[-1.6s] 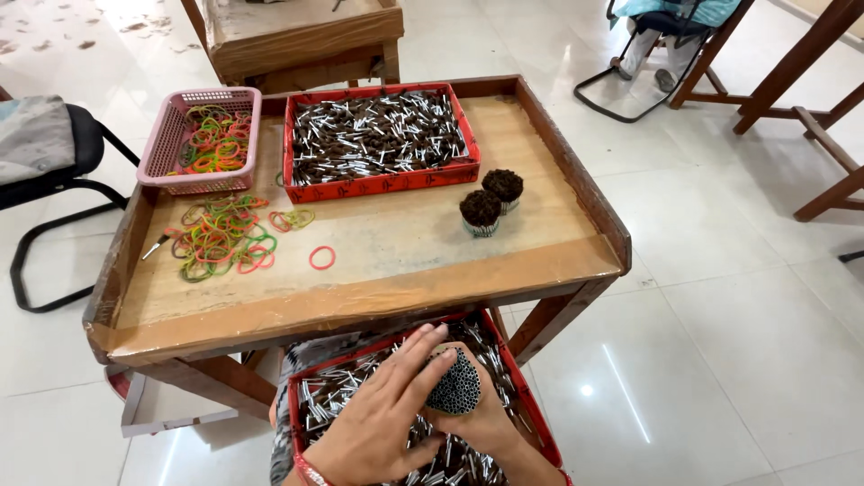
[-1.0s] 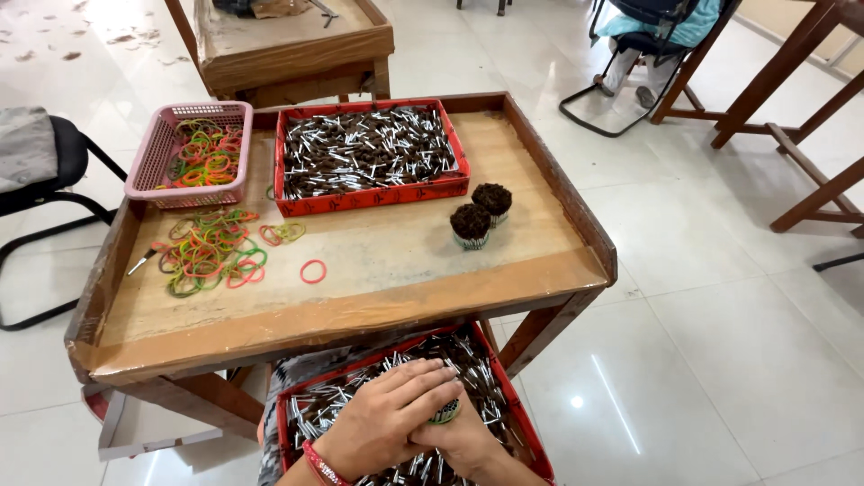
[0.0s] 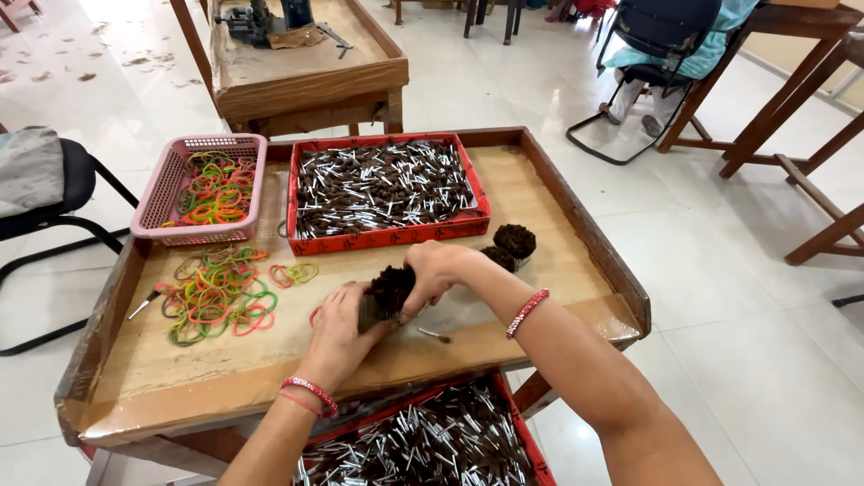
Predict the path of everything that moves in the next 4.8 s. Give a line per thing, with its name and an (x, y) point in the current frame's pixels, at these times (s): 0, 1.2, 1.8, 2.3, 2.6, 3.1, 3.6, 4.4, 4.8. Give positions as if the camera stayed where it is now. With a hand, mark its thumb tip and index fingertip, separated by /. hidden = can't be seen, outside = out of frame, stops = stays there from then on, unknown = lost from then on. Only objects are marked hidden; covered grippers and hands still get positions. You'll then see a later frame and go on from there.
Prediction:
loose bunch of small brushes: (435, 335) (456, 300) (429, 292) (431, 293) (432, 294) (434, 296) (421, 298) (456, 289) (463, 288)
left hand: (387, 326)/(367, 285) (409, 311)/(407, 282) (403, 300)/(403, 289) (397, 295)/(396, 287) (397, 295)/(395, 285) (395, 300)/(395, 291) (401, 300)/(400, 290) (416, 303)/(410, 263) (414, 290)/(398, 245)
right hand: (409, 322)/(423, 298) (445, 304)/(444, 297) (416, 299)/(416, 292) (400, 306)/(401, 306) (398, 304)/(405, 302) (417, 306)/(427, 308) (403, 308)/(411, 306) (456, 297)/(453, 292) (453, 302)/(455, 296)

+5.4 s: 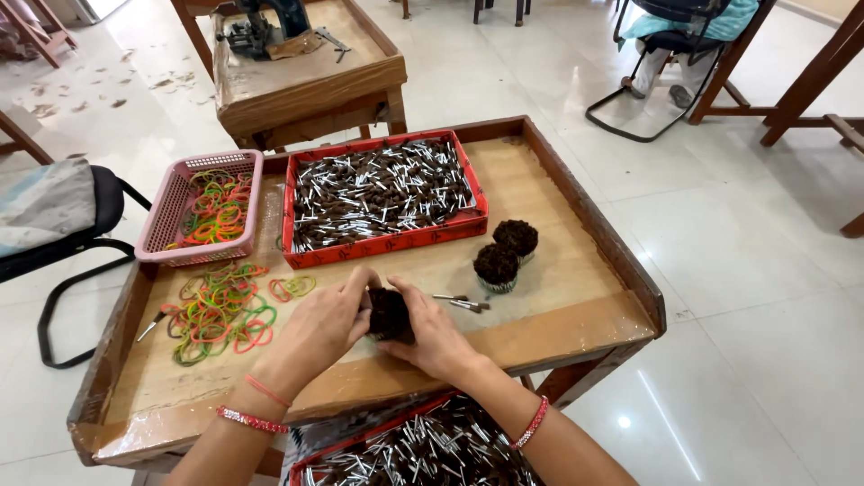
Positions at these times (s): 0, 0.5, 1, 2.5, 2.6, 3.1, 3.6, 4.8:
rubber-banded bundle of small brushes: (389, 315) (392, 317) (381, 314) (386, 320) (388, 318) (389, 315) (387, 316) (409, 315)
left hand: (369, 313)/(369, 286) (370, 315)/(376, 277) (365, 304)/(365, 293) (372, 314)/(374, 287) (374, 314)/(375, 291) (378, 313)/(376, 306) (375, 306)/(376, 296) (407, 301)/(405, 291)
right hand: (382, 348)/(394, 278) (379, 349)/(394, 279) (374, 340)/(389, 281) (391, 289)/(391, 280) (410, 288)/(410, 279) outside outside (417, 327)/(409, 292)

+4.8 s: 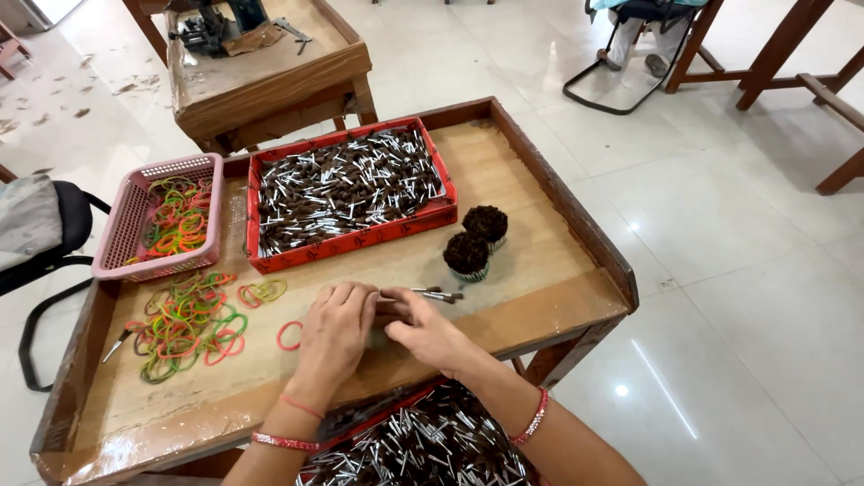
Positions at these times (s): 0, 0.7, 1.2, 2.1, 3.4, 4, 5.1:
rubber-banded bundle of small brushes: (379, 316) (345, 297) (353, 304) (409, 258) stops
loose bunch of small brushes: (439, 294) (422, 296) (423, 297) (421, 297) (471, 348) outside outside
left hand: (375, 301)/(374, 292) (365, 301)/(355, 272) (373, 297)/(370, 266) (352, 286)/(346, 245) (410, 323)/(413, 308) outside outside
right hand: (391, 326)/(381, 292) (421, 313)/(415, 296) (425, 310)/(418, 297) (438, 311)/(429, 288) (462, 345)/(452, 326) outside outside

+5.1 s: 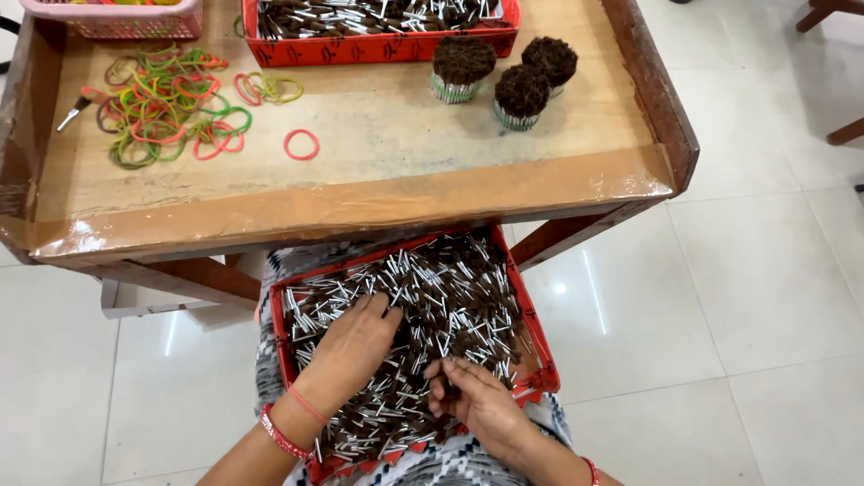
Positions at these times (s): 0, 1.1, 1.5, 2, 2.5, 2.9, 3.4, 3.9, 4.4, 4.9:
loose bunch of small brushes: (448, 381) (403, 368) (408, 377) (428, 377) (404, 378) (437, 386) (410, 372) (411, 376) (406, 372) (420, 368)
left hand: (381, 338)/(389, 322) (377, 358)/(386, 339) (415, 422)/(399, 359) (337, 359)/(337, 331) (375, 392)/(378, 365) (367, 353)/(387, 331) (388, 418)/(404, 386) (394, 364)/(390, 325) (372, 355)/(374, 335) (402, 417)/(411, 384)
right hand: (452, 364)/(432, 378) (406, 369)/(392, 370) (419, 377)/(407, 376) (420, 373)/(408, 386) (404, 370)/(391, 378) (430, 383)/(417, 389) (412, 369)/(402, 369) (399, 382)/(391, 374) (407, 375)/(394, 373) (416, 363)/(409, 366)

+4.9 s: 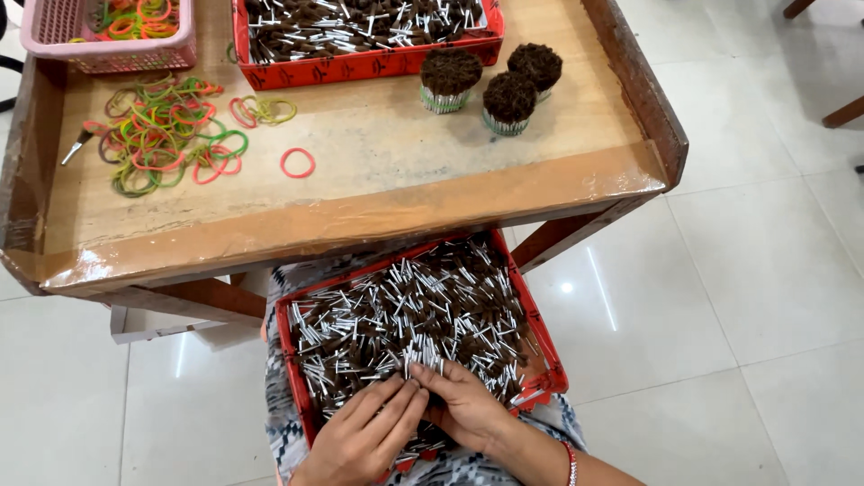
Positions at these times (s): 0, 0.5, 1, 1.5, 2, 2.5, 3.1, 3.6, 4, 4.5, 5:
loose bunch of small brushes: (425, 371) (412, 379) (416, 373) (434, 394) (462, 376) (478, 366) (475, 345) (476, 345) (469, 345) (459, 352) (456, 358)
left hand: (408, 420)/(416, 386) (396, 367)/(403, 344) (422, 422)/(394, 356) (428, 436)/(440, 369) (415, 292)/(417, 264) (449, 289)/(451, 268) (445, 392)/(470, 364) (418, 338)/(419, 323) (435, 335)/(435, 320) (434, 350)/(436, 324) (441, 395)/(450, 372)
right hand: (421, 366)/(414, 370) (399, 394)/(396, 382) (409, 381)/(401, 381) (410, 400)/(399, 385) (441, 382)/(436, 381) (463, 358)/(456, 368) (463, 343)/(453, 337) (467, 338)/(459, 330) (457, 348)/(450, 336) (438, 363)/(440, 342) (437, 371)/(433, 354)

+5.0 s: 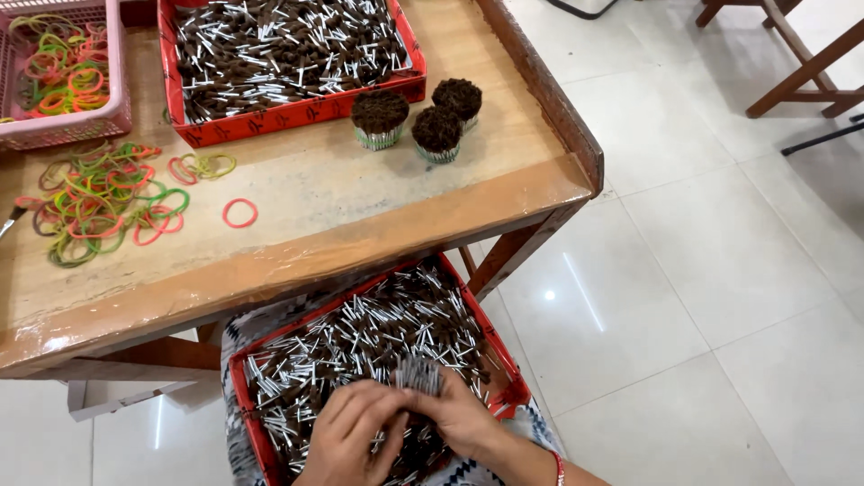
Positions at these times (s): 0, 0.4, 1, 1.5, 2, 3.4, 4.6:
loose bunch of small brushes: (419, 379) (416, 378) (415, 382) (416, 398) (420, 383) (452, 353) (454, 358)
left hand: (403, 419)/(408, 394) (398, 387)/(407, 348) (397, 405)/(400, 378) (392, 404)/(432, 352) (417, 421)/(404, 349) (431, 372)/(441, 349) (421, 378)/(441, 351)
right hand: (403, 395)/(399, 379) (395, 397)/(396, 365) (397, 402)/(395, 380) (394, 417)/(388, 379) (405, 391)/(397, 382) (454, 348)/(441, 351) (454, 347)/(439, 348)

